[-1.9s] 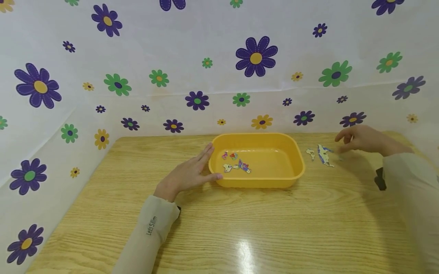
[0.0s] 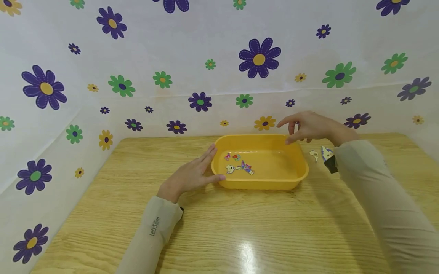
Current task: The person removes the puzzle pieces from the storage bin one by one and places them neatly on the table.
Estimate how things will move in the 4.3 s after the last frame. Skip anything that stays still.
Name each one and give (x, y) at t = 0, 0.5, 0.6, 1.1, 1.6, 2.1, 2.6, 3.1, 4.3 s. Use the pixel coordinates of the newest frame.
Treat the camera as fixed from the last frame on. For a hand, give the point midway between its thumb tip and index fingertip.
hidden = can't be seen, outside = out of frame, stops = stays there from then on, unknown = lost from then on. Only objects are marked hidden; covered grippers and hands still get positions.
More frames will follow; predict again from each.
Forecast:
right hand: (280, 136) (263, 142) (259, 144) (251, 150) (248, 165) stops

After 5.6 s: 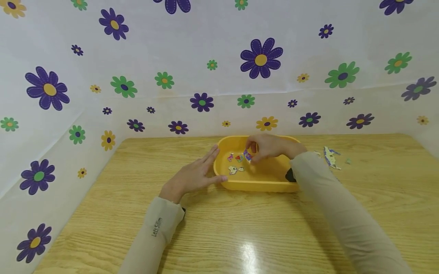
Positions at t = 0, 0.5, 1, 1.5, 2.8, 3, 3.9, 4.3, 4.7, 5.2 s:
purple and pink puzzle piece: (248, 156) (254, 144) (261, 137) (277, 135) (317, 136) (324, 139) (349, 150) (357, 156) (357, 159) (356, 162)
right hand: (250, 156) (254, 145) (261, 139) (277, 137) (314, 139) (321, 140) (346, 150) (355, 157) unknown

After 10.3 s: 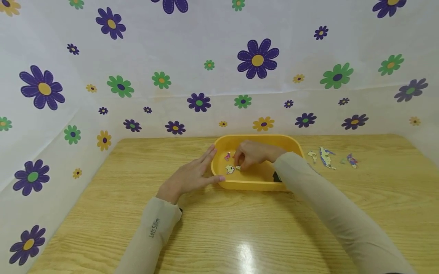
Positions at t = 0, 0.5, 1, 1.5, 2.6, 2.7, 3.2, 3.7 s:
tiny white oblong puzzle piece: (238, 167) (238, 154) (248, 147) (256, 145) (281, 144) (282, 144) (298, 143) (315, 145)
right hand: (239, 166) (241, 155) (249, 148) (256, 146) (280, 145) (282, 145) (296, 143) (313, 145)

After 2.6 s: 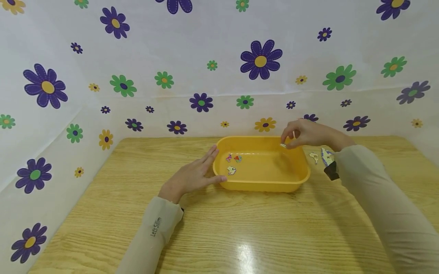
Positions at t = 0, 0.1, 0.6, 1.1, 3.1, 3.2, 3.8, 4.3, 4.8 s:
tiny white oblong puzzle piece: (283, 145) (284, 145) (300, 144) (317, 146) hidden (365, 161) stops
right hand: (282, 146) (284, 146) (298, 145) (315, 146) unknown

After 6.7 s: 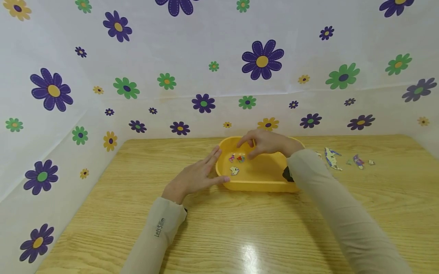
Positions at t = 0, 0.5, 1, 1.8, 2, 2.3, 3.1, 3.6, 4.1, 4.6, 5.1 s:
white cartoon head puzzle piece: (235, 170) (235, 170) (235, 170) (234, 171) (234, 171) (232, 166) (243, 151) (257, 146) (274, 142) (294, 140) (315, 140)
right hand: (243, 152) (237, 163) (237, 168) (235, 170) (235, 169) (235, 165) (244, 151) (257, 145) (274, 142) (292, 141) (313, 141)

